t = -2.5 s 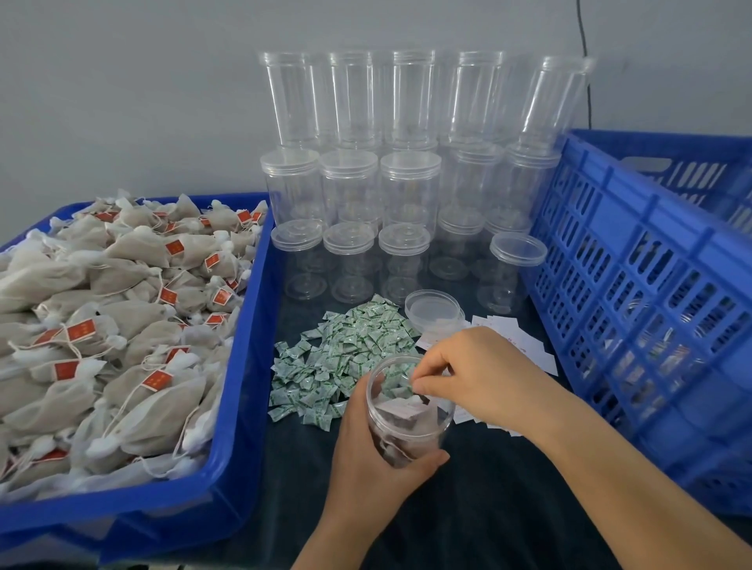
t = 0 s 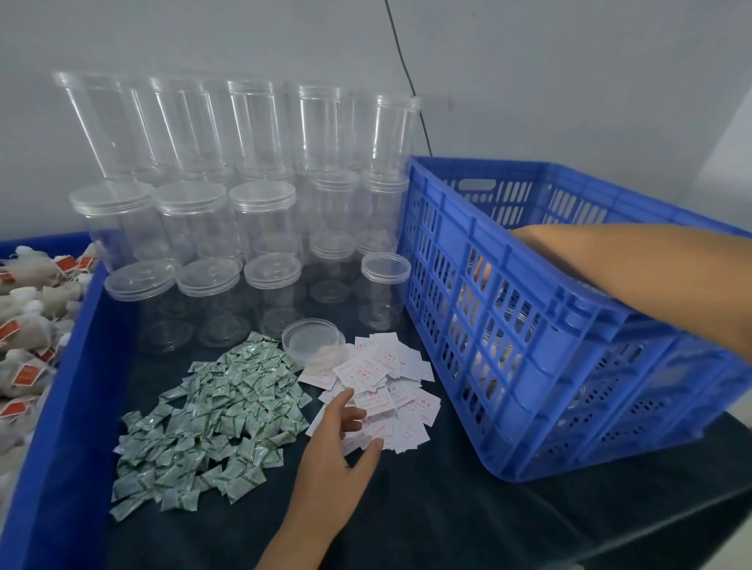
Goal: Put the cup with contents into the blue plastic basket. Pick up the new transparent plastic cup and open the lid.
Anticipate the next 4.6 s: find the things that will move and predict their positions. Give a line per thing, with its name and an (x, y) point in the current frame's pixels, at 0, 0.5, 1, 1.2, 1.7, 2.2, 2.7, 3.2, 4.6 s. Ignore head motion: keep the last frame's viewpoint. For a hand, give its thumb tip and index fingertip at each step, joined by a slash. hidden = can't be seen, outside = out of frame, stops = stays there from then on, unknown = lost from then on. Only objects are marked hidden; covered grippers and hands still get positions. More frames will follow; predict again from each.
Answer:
clear plastic cup: (383, 295) (383, 295) (383, 295) (383, 295) (375, 298) (341, 275) (272, 391) (280, 447) (238, 427)
clear round lid: (385, 267) (385, 267) (385, 267) (385, 267) (378, 264) (352, 233) (267, 346) (275, 395) (297, 414)
left hand: (379, 441)/(360, 395) (378, 442)/(360, 394) (366, 447)/(347, 397) (357, 443)/(338, 395) (299, 442)/(273, 394) (311, 415)/(276, 372) (313, 423)/(234, 356) (322, 467)/(274, 380) (232, 439)/(254, 387)

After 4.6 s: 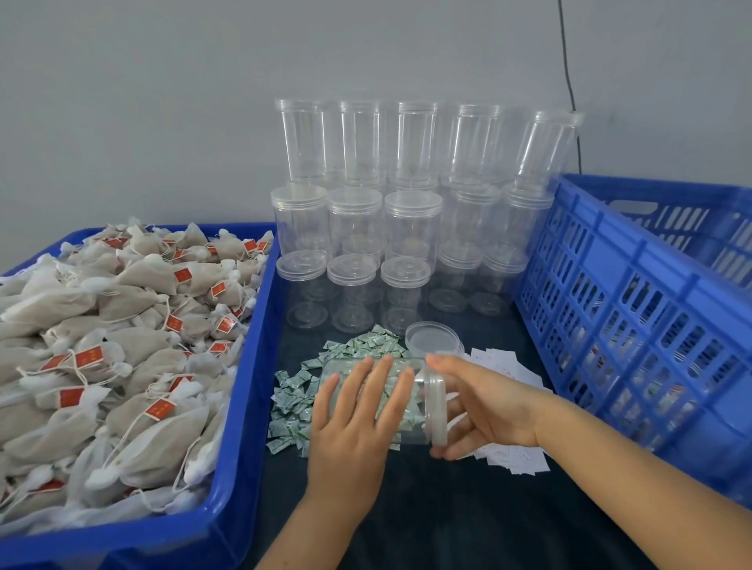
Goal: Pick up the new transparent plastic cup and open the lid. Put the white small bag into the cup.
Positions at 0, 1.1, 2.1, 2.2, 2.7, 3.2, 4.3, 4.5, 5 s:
clear plastic cup: (378, 402) (441, 463) (383, 393) (379, 391) (363, 368) (338, 416) (328, 441) (329, 439) (329, 432)
clear round lid: (436, 403) (464, 349) (479, 332) stops
white tea bag with red tag: hidden hidden hidden hidden hidden (155, 400) (216, 332) (256, 330) (320, 397)
left hand: (369, 412)/(398, 370) (458, 506)/(456, 398) (438, 443)/(361, 351) (432, 435)/(359, 348) (404, 418)/(339, 320) (179, 391)/(176, 376) (203, 307)/(201, 300) (242, 311)/(256, 289) (318, 378)/(319, 368)
right hand: (420, 363)/(407, 408) (455, 416)/(402, 339) (475, 351)/(493, 352) (470, 327)/(486, 330) (344, 408)/(367, 317) (313, 473)/(338, 353) (305, 487)/(327, 376) (307, 486)/(329, 376) (300, 471)/(332, 353)

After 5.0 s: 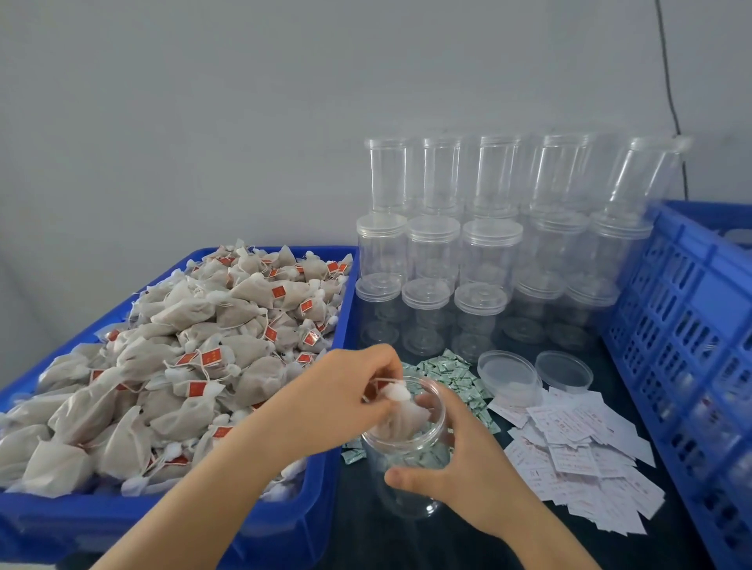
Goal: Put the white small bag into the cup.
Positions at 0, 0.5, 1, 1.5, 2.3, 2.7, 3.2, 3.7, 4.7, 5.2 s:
clear plastic cup: (405, 450) (398, 439) (388, 452) (391, 477) stops
white tea bag with red tag: (401, 415) (390, 450) (389, 485) (391, 519) (392, 519) (391, 519) hidden hidden (390, 524) (389, 525)
white tea bag with red tag: hidden hidden hidden (303, 412) (341, 377) (404, 433) (402, 483) (399, 492) (404, 488) (404, 487)
left hand: (399, 397)/(401, 388) (390, 427)/(393, 431) (392, 455)/(401, 451) (313, 417)/(336, 389) (347, 369)/(362, 359) (407, 413)/(428, 398) (399, 453)/(391, 458) (410, 460)/(415, 467) (327, 386)/(365, 373) (272, 433)/(285, 429)
right hand: (381, 483)/(410, 374) (370, 488)/(384, 376) (369, 501)/(383, 387) (370, 531)/(385, 428) (373, 526)/(388, 429) (374, 518)/(388, 429) (378, 519)/(393, 432) (379, 520)/(393, 428) (373, 523)/(391, 428) (372, 523)/(390, 430)

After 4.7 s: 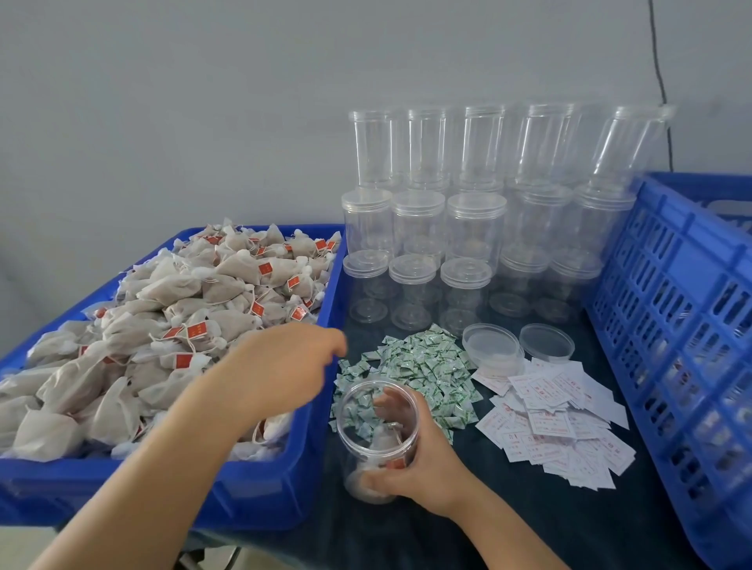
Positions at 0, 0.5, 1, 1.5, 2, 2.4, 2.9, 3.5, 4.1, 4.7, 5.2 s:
white tea bag with red tag: (258, 407) (259, 409) (274, 390) (296, 323) (389, 347) (392, 413) (390, 437) (384, 457) stops
left hand: (310, 355)/(348, 343) (259, 401)/(272, 398) (262, 383)/(276, 378) (296, 308)/(293, 310) (387, 342)/(381, 336) (389, 392)/(383, 395) (387, 399)/(388, 408) (399, 430)/(391, 440) (409, 424)/(406, 433) (252, 343)/(265, 315) (259, 350)/(265, 338)
right hand: (356, 482)/(374, 394) (355, 481)/(373, 396) (355, 481)/(375, 394) (355, 483)/(375, 396) (360, 484)/(376, 398) (368, 474)/(378, 410) (367, 482)/(383, 407) (359, 478)/(376, 391) stops

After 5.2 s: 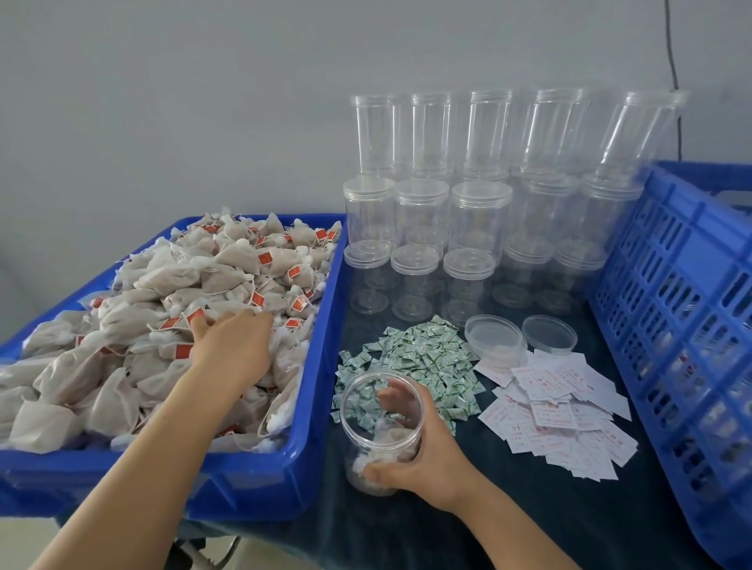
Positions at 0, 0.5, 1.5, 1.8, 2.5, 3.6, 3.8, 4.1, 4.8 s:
white tea bag with red tag: (253, 343) (268, 333) (388, 402) (388, 422) (388, 439) stops
white tea bag with red tag: hidden hidden (259, 323) (259, 323) (259, 323) (262, 322) (262, 322) (271, 315) (338, 335)
left hand: (260, 341)/(265, 328) (271, 317)/(278, 311) (387, 388)/(399, 376) (393, 396)/(399, 387) (403, 411)/(378, 433) (260, 348)/(283, 331) (260, 347)/(287, 324) (257, 332)/(279, 319) (351, 335)/(340, 328)
right hand: (358, 476)/(377, 385) (359, 475)/(377, 386) (366, 469)/(383, 392) (371, 469)/(385, 388) (370, 476)/(385, 387) (361, 475)/(381, 388) stops

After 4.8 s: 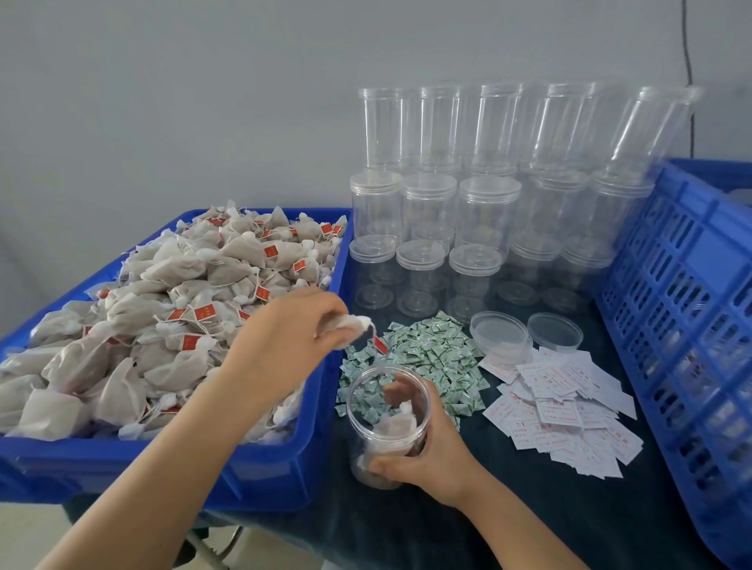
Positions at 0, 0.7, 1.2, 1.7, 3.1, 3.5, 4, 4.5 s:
white tea bag with red tag: (345, 328) (401, 393) (402, 419) (401, 427) stops
small green packet: hidden hidden hidden hidden hidden hidden (399, 359) (412, 319)
left hand: (358, 329)/(347, 322) (408, 372)/(397, 372) (377, 376)/(387, 365) (388, 396)/(385, 402) (403, 318)/(400, 332) (397, 351)/(387, 345) (394, 366)/(395, 363) (423, 308)/(423, 308)

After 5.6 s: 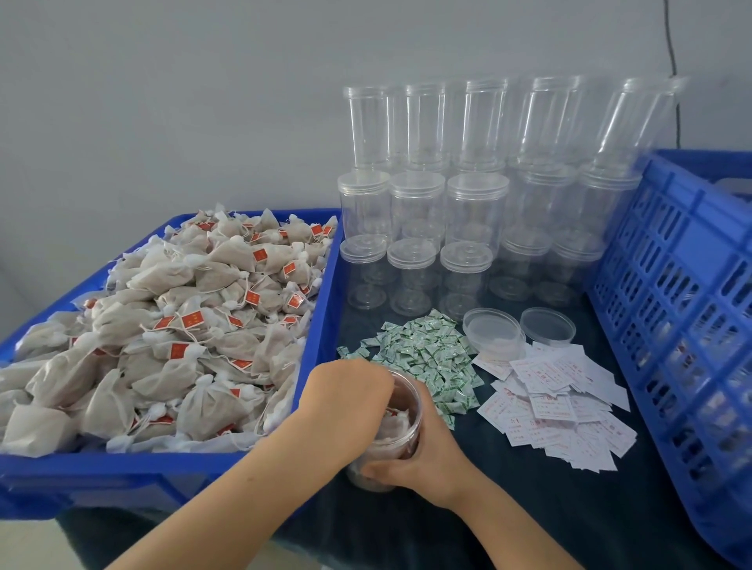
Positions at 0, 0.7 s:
clear plastic cup: (382, 433) (434, 435)
white tea bag with red tag: (392, 428) (442, 434)
left hand: (360, 388)/(374, 396) (485, 345)/(470, 347)
right hand: (367, 465)/(381, 381) (414, 474)/(435, 382)

